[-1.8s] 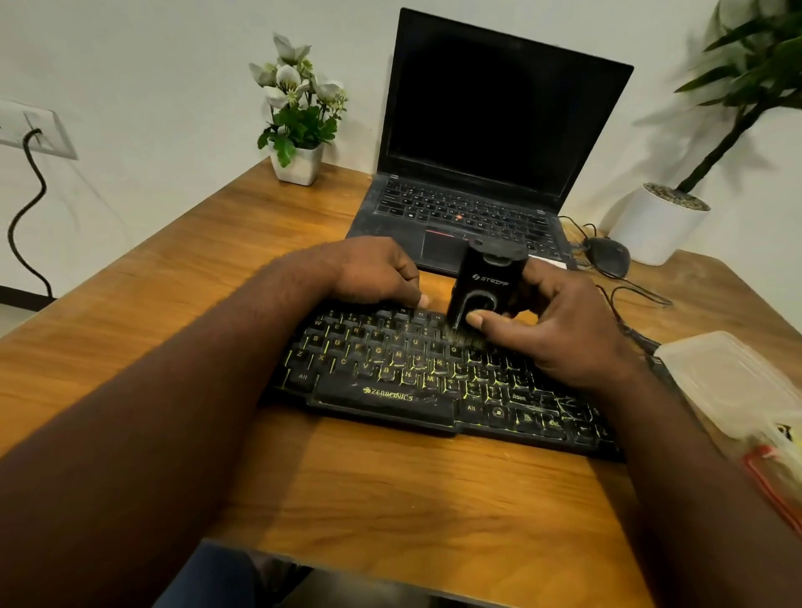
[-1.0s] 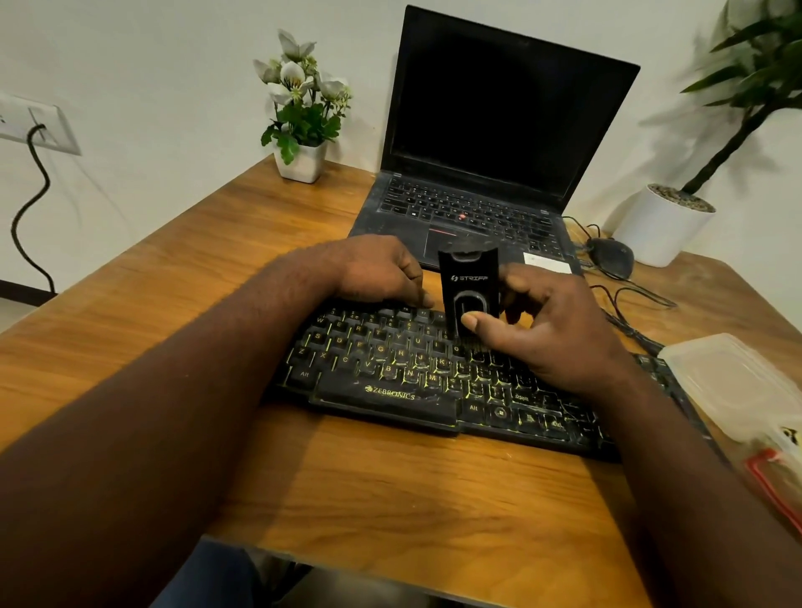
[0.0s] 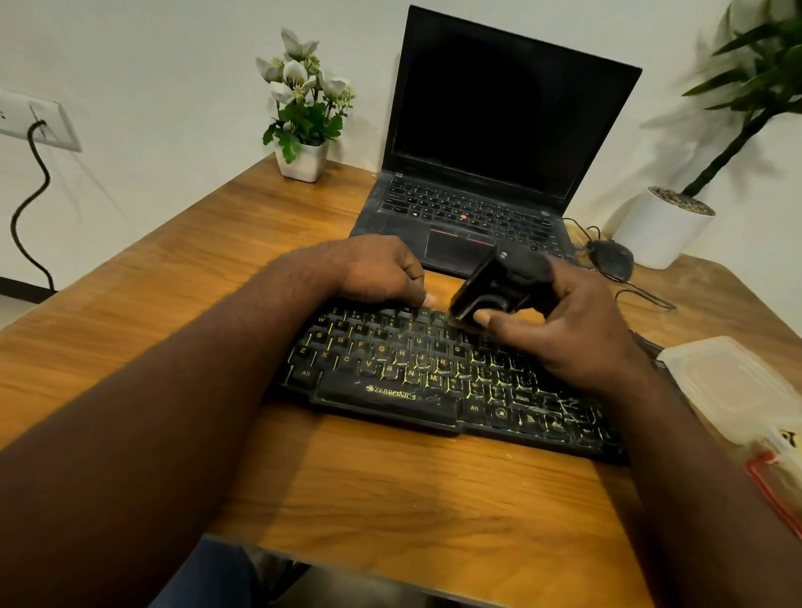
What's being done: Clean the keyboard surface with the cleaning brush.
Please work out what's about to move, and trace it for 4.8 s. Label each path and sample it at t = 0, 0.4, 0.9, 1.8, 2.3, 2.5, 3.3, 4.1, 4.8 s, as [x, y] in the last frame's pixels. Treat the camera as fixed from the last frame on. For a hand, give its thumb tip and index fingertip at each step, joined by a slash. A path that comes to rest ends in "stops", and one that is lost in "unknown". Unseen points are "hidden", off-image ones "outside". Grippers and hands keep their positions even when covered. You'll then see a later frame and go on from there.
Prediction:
black cleaning brush: [496, 288] [539, 298] [492, 277] [506, 281] [514, 277] [513, 284] [513, 293] [516, 288] [502, 284]
right hand: [483, 320]/[489, 278] [518, 329]/[527, 284] [483, 300]/[490, 259] [498, 295]/[504, 266] [506, 293]/[511, 269] [507, 298]/[510, 280] [511, 310]/[511, 290] [514, 310]/[513, 285] [496, 305]/[498, 276]

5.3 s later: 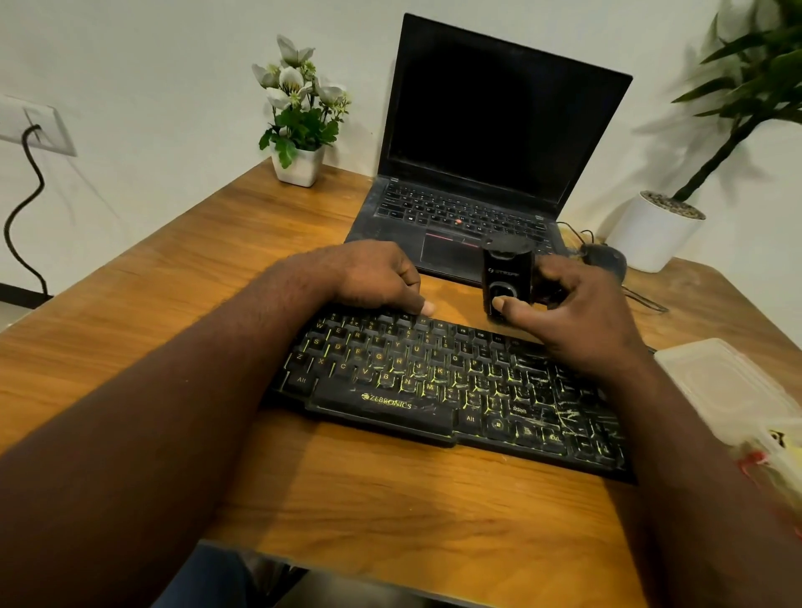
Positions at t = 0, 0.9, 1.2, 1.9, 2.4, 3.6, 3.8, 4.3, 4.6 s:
black cleaning brush: [508, 280] [521, 309] [531, 288] [533, 298] [532, 291] [504, 284] [498, 282] [431, 269] [371, 256]
left hand: [437, 305]/[405, 313] [458, 318]/[431, 321] [458, 317]/[430, 320] [458, 318]/[431, 321] [457, 317]/[429, 321] [457, 318]/[432, 321] [428, 308]/[402, 309] [335, 398]/[317, 322] [340, 412]/[320, 314]
right hand: [499, 301]/[507, 263] [514, 325]/[516, 310] [524, 305]/[526, 288] [526, 312]/[533, 299] [524, 308]/[530, 288] [499, 302]/[503, 284] [495, 298]/[501, 280] [430, 289]/[438, 258] [372, 277]/[381, 244]

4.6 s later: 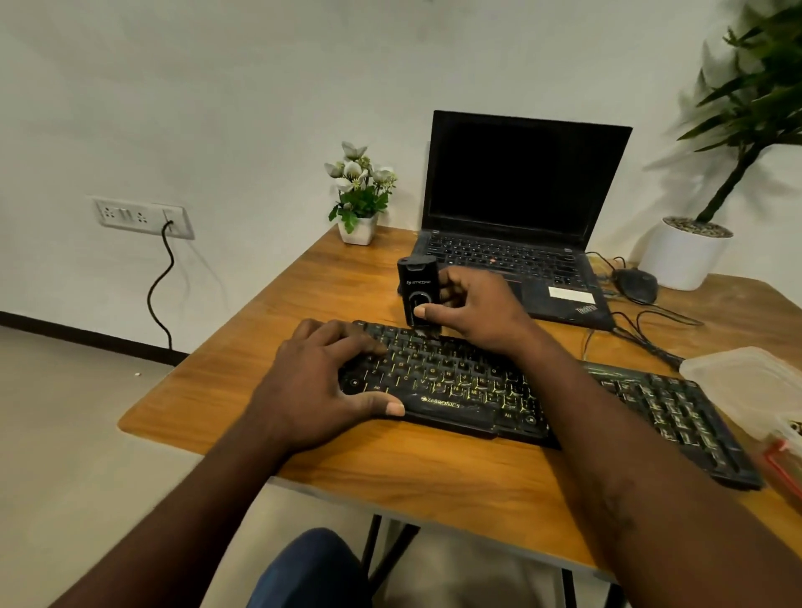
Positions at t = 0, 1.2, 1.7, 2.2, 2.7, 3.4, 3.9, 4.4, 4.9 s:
black cleaning brush: [420, 295] [455, 290] [459, 296] [444, 293] [397, 291] [398, 290] [459, 296] [440, 332] [473, 335]
left hand: [405, 404]/[385, 339] [408, 408]/[388, 342] [411, 417]/[392, 347] [413, 416]/[393, 345] [416, 414]/[394, 345] [423, 411]/[397, 344] stops
right hand: [422, 310]/[427, 285] [451, 307]/[463, 276] [459, 309]/[469, 289] [435, 309]/[451, 274] [392, 307]/[403, 275] [392, 305]/[404, 269] [452, 316]/[463, 279] [442, 350]/[442, 317] [468, 363]/[459, 319]

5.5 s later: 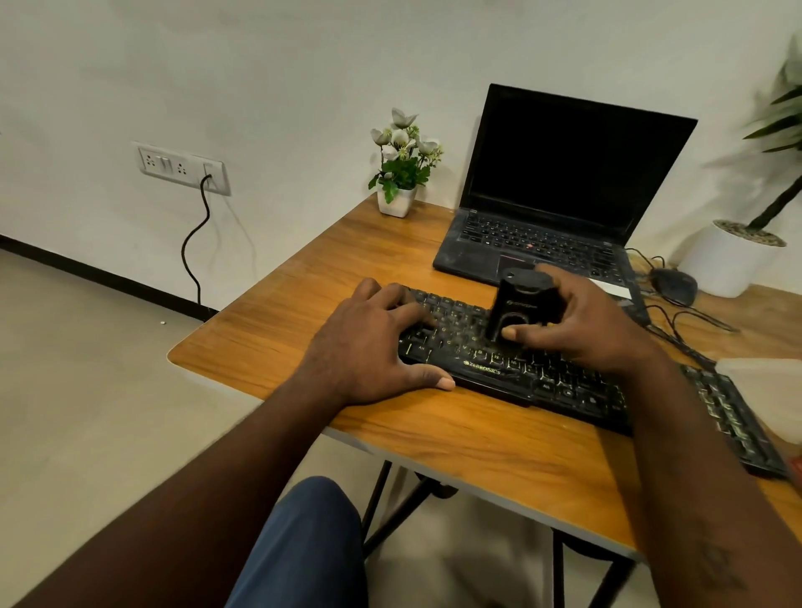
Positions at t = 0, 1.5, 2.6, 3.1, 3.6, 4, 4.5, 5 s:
black cleaning brush: [521, 308] [504, 302] [492, 295] [498, 315] [521, 318] [461, 319] [450, 322] [518, 311]
right hand: [512, 338]/[510, 297] [495, 321]/[498, 279] [482, 312]/[489, 280] [492, 337]/[485, 288] [519, 343]/[508, 298] [457, 341]/[452, 306] [449, 345]/[452, 314] [510, 340]/[507, 291]

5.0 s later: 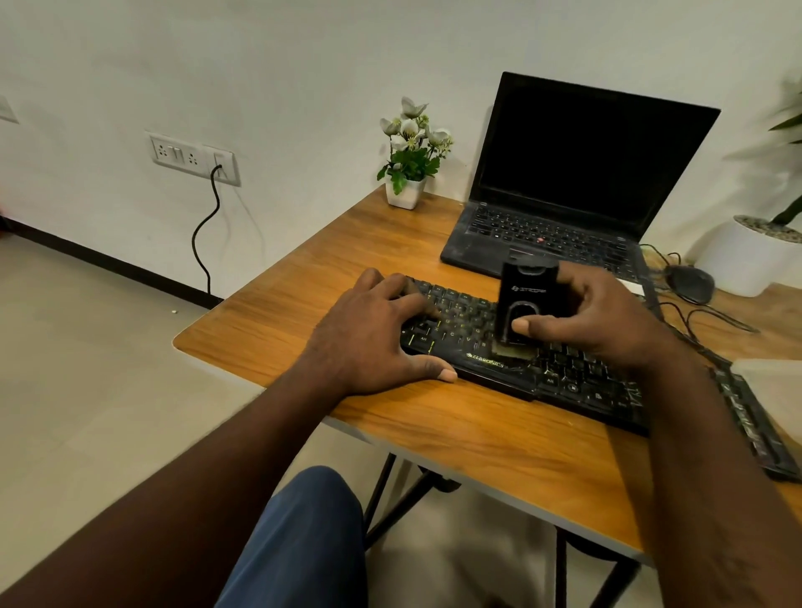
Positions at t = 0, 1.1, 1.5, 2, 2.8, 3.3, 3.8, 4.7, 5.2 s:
black cleaning brush: [525, 305] [477, 300] [487, 297] [487, 303] [475, 313] [522, 368] [466, 377] [558, 324] [553, 330]
left hand: [458, 369]/[436, 303] [457, 371]/[434, 302] [456, 369]/[433, 300] [457, 370]/[434, 302] [454, 369]/[432, 300] [451, 370]/[436, 302] [445, 360]/[438, 301] [511, 379]/[487, 340] [512, 381]/[486, 343]
right hand: [516, 333]/[514, 283] [465, 321]/[471, 277] [475, 321]/[481, 274] [477, 325]/[477, 276] [468, 338]/[463, 290] [507, 392]/[525, 363] [459, 393]/[468, 355] [546, 352]/[558, 304] [549, 348]/[548, 300]

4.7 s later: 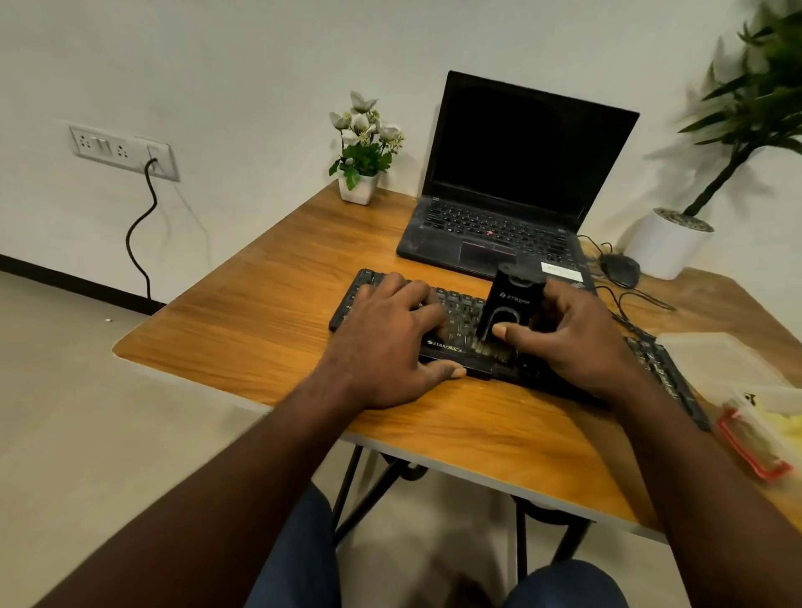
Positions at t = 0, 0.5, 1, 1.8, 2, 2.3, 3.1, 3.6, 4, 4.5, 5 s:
black cleaning brush: [509, 310] [505, 315] [495, 302] [493, 313] [511, 309] [519, 294] [538, 284] [511, 306] [539, 308] [545, 307] [548, 307]
left hand: [468, 364]/[444, 329] [470, 366]/[444, 332] [472, 366]/[444, 330] [471, 363]/[444, 328] [471, 363]/[444, 332] [471, 365]/[443, 332] [477, 366]/[447, 330] [498, 368]/[471, 323] [503, 366]/[465, 322] [501, 361]/[454, 298] [498, 370]/[455, 284]
right hand: [499, 336]/[507, 291] [502, 333]/[499, 288] [487, 327]/[493, 281] [487, 339]/[494, 304] [501, 334]/[508, 288] [506, 322]/[517, 277] [528, 295]/[543, 269] [504, 326]/[509, 293] [524, 333]/[533, 291] [529, 335]/[538, 293] [531, 337]/[538, 298]

